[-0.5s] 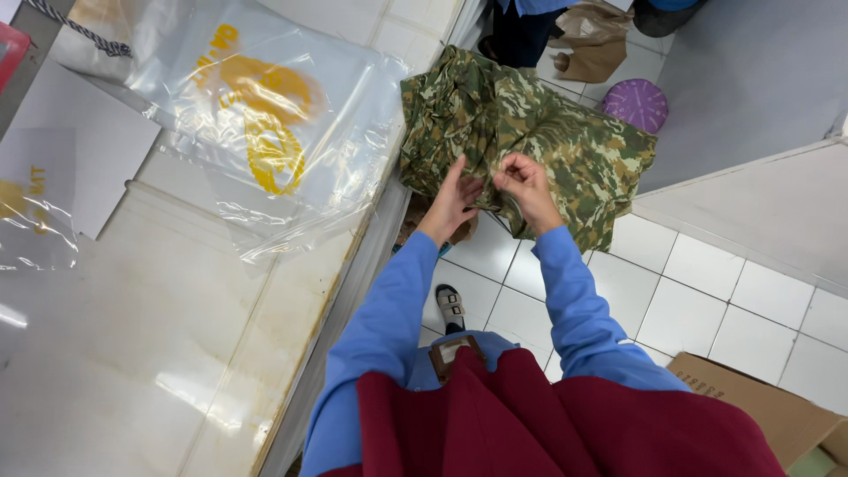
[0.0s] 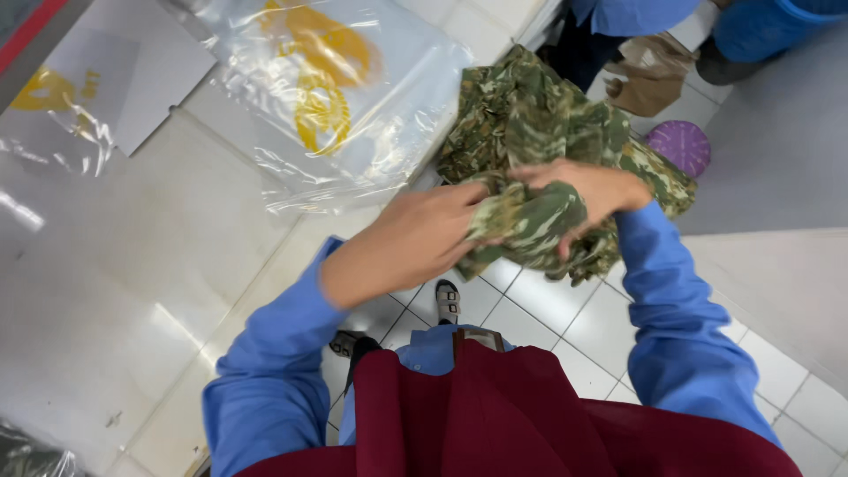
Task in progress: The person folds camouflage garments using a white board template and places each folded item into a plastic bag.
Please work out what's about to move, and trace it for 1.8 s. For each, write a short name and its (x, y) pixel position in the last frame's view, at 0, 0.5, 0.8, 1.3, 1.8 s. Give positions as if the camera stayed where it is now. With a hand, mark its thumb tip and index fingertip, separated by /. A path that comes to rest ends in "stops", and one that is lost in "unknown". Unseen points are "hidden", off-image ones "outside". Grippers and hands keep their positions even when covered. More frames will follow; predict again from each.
camouflage T-shirt: (530, 215) (223, 430) (41, 237) (104, 278) (137, 268)
left hand: (487, 245)/(502, 229) outside unknown
right hand: (568, 266)/(509, 200) (410, 349)/(408, 339) (203, 46)/(169, 26) (287, 191)/(288, 195) (301, 200)/(299, 205)

